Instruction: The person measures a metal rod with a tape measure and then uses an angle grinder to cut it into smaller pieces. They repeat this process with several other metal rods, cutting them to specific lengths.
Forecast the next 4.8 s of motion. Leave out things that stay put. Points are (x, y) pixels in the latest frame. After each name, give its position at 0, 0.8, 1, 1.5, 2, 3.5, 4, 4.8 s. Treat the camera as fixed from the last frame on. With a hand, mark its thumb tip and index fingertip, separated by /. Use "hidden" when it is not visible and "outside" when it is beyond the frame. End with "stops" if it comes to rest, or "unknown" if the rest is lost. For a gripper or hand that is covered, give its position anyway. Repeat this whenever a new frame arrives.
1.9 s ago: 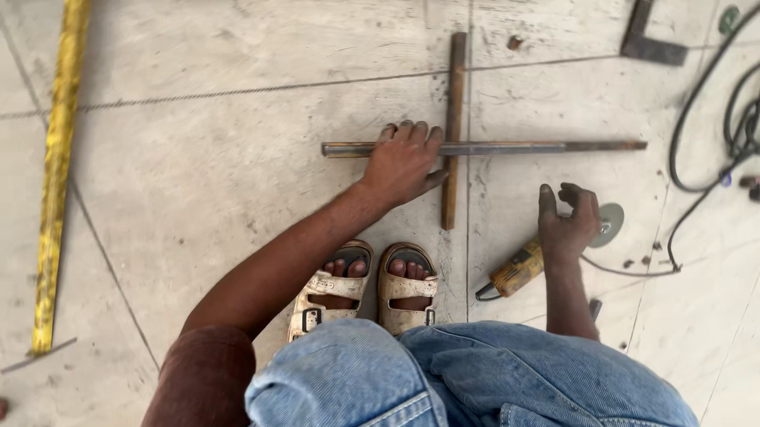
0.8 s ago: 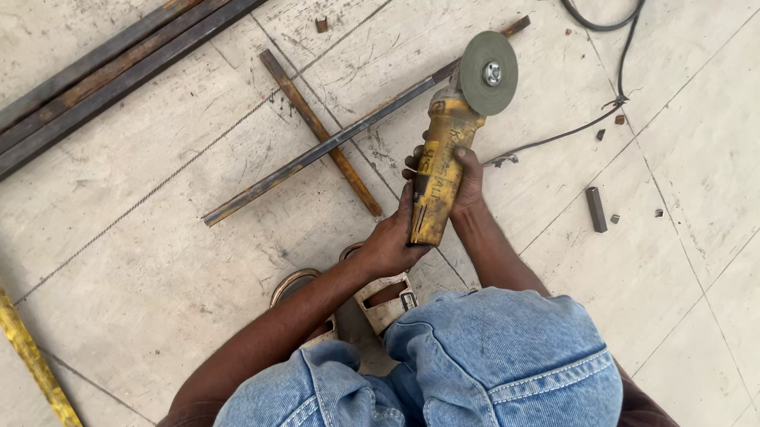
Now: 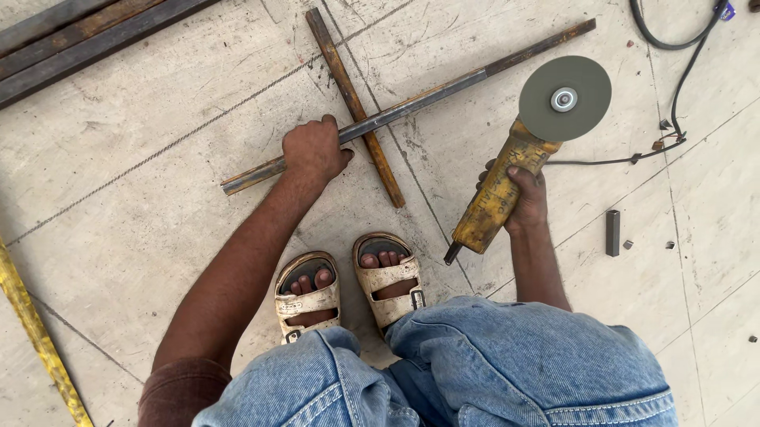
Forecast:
yellow angle grinder: (520, 160) (476, 156) (472, 154) (469, 158) (480, 155) (459, 152) (459, 153) (462, 173)
rusty dark square tube: (410, 109) (326, 151) (322, 152) (317, 154) (317, 155) (307, 158) (302, 160) (298, 159)
grey steel square tube: (356, 129) (270, 175) (263, 177) (256, 180) (96, 135) stops
left hand: (352, 161)/(326, 138) (280, 196)/(239, 195) (277, 194)/(238, 191) (278, 194)/(238, 194) (290, 190)/(263, 164) (273, 191)/(260, 179) (280, 196)/(261, 179) (285, 182)/(264, 167)
right hand: (512, 171)/(503, 158) (461, 178)/(480, 150) (460, 179)/(480, 152) (457, 177)/(474, 151) (465, 178)/(486, 152) (446, 177)/(472, 147) (445, 179)/(470, 151) (450, 187)/(473, 159)

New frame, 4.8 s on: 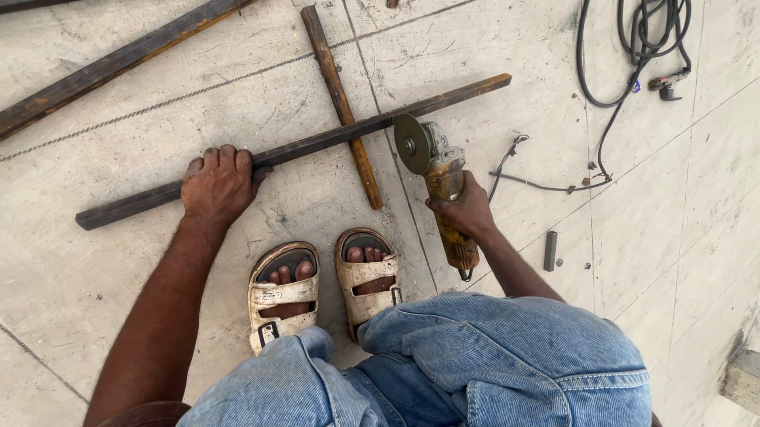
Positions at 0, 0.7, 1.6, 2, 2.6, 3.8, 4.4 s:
yellow angle grinder: (443, 187) (446, 165) (440, 177) (440, 170) (444, 177) (457, 175) (442, 183)
rusty dark square tube: (297, 148) (302, 152) (295, 160) (293, 157) (297, 159) (300, 154) (299, 165)
left hand: (263, 173)/(241, 154) (268, 179)/(242, 165) (265, 183)/(244, 167) (267, 183)/(244, 170) (279, 183)/(251, 167) (288, 186)/(250, 167) (281, 190)/(255, 173)

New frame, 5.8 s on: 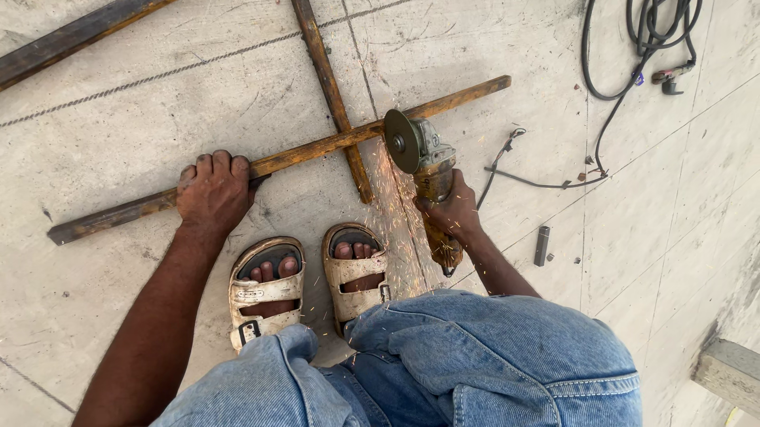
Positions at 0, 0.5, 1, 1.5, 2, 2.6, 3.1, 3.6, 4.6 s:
yellow angle grinder: (432, 184) (434, 184) (438, 185) (419, 152) (417, 153) (455, 165) (454, 160) (480, 188) (471, 180)
rusty dark square tube: (283, 160) (277, 162) (271, 147) (222, 152) (213, 145) (189, 105) stops
grey steel square tube: (65, 42) (65, 42) (65, 42) (65, 42) (65, 42) (65, 42) (65, 42) (65, 42) (109, 76)
left hand: (247, 181)/(237, 168) (253, 180)/(238, 174) (258, 172)/(230, 154) (251, 155)/(222, 142) (240, 146)/(210, 134) (408, 260)/(425, 213) (401, 240)/(404, 209) (240, 138)/(225, 119) (116, 85)/(94, 67)
right hand: (419, 202)/(442, 177) (420, 200)/(441, 177) (422, 203)/(448, 179) (416, 177)/(449, 136) (409, 174)/(446, 140) (455, 163)/(443, 163) (458, 163)/(442, 155) (475, 186)/(469, 188) (453, 184)/(465, 193)

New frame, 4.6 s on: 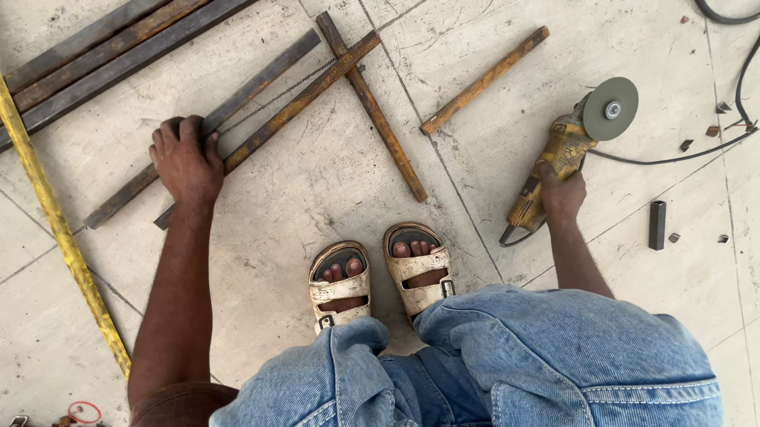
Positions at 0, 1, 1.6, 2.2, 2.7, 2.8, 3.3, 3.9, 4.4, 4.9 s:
yellow angle grinder: (566, 152) (547, 111) stops
rusty dark square tube: (273, 127) (271, 127) (284, 138) (277, 123) (268, 113) (267, 112) (269, 112) (265, 110) (288, 49) (288, 49)
grey steel square tube: (208, 126) (246, 126) (261, 132) (253, 113) (248, 98) (247, 96) (253, 96) (248, 94) (261, 43) (261, 43)
long rusty mitred tube: (95, 57) (95, 57) (95, 57) outside outside outside outside outside outside outside
long dark mitred tube: (107, 74) (107, 74) (107, 74) (107, 74) outside outside outside outside outside outside
yellow tape measure: (59, 225) (59, 225) (59, 225) (59, 225) (59, 225) (59, 225) (59, 225) (59, 225) (42, 96) hidden
left hand: (214, 131)/(199, 121) (266, 145)/(238, 120) (286, 145)/(265, 115) (290, 119)/(253, 90) (279, 112)/(238, 84) (277, 114)/(236, 85) (280, 115)/(237, 88) (277, 112)/(235, 86) (111, 122)/(56, 116) unknown
right hand: (541, 161)/(561, 168) (477, 116)/(481, 75) outside outside outside outside outside outside outside (453, 12)/(486, 1)

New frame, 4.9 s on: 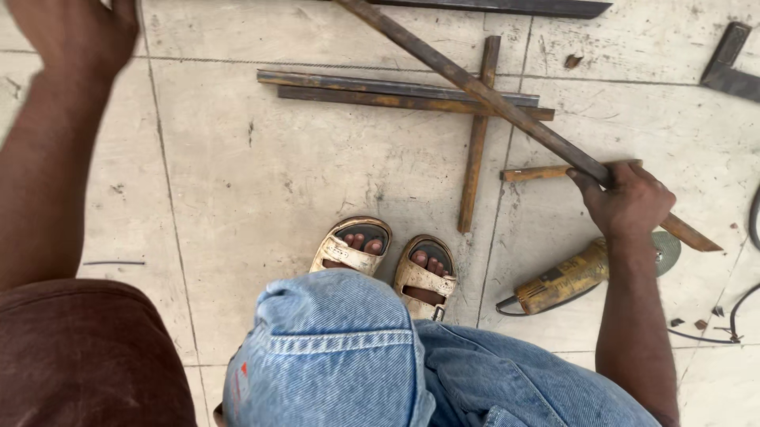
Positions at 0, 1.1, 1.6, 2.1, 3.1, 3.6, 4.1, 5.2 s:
rusty dark square tube: (416, 103) (409, 124) (429, 131) (419, 128) (389, 182) (393, 161) (405, 165) (417, 178)
long rusty mitred tube: (475, 89) (378, 177) (378, 177) (353, 170) (356, 198) (365, 188) (363, 185) (355, 196)
right hand: (574, 179)/(604, 188) (474, 156)/(474, 138) (485, 164)/(493, 140) (470, 159)/(487, 131) (447, 203)/(446, 193) (457, 177)/(454, 162) (444, 194)/(444, 184) (566, 236)/(584, 225)

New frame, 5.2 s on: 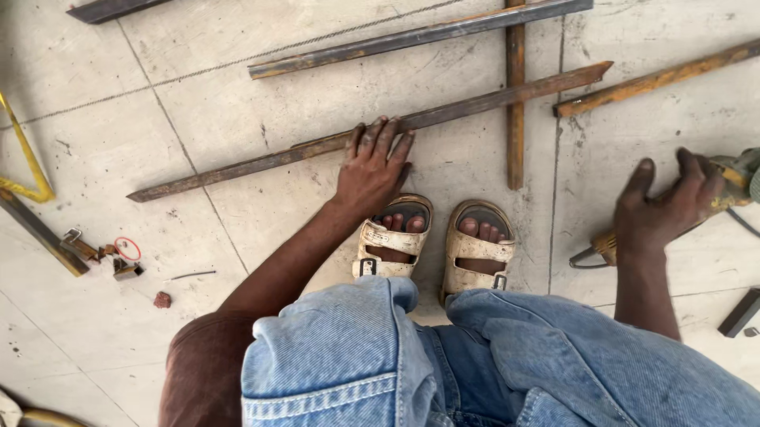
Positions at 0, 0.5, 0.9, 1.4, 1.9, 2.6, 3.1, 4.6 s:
yellow angle grinder: (701, 199) (718, 243) (737, 222) (713, 225) (755, 232) outside outside (723, 299)
rusty dark square tube: (449, 110) (474, 112) (468, 92) (463, 111) (469, 111) (523, 71) hidden (474, 98)
long rusty mitred tube: (374, 134) (383, 122) (379, 113) (368, 128) (412, 123) (538, 73) hidden (420, 101)
left hand: (406, 162)/(403, 123) (430, 129)/(427, 110) (420, 120)/(408, 108) (409, 128)/(407, 110) (467, 166)/(478, 91) (596, 212)/(668, 141) (638, 102)/(660, 54) (507, 119)/(507, 97)
right hand: (645, 173)/(673, 157) (700, 249)/(738, 265) (697, 219)/outside (687, 216)/(747, 240) (718, 210)/(730, 207) outside/(755, 132) outside (685, 300)/(714, 289)

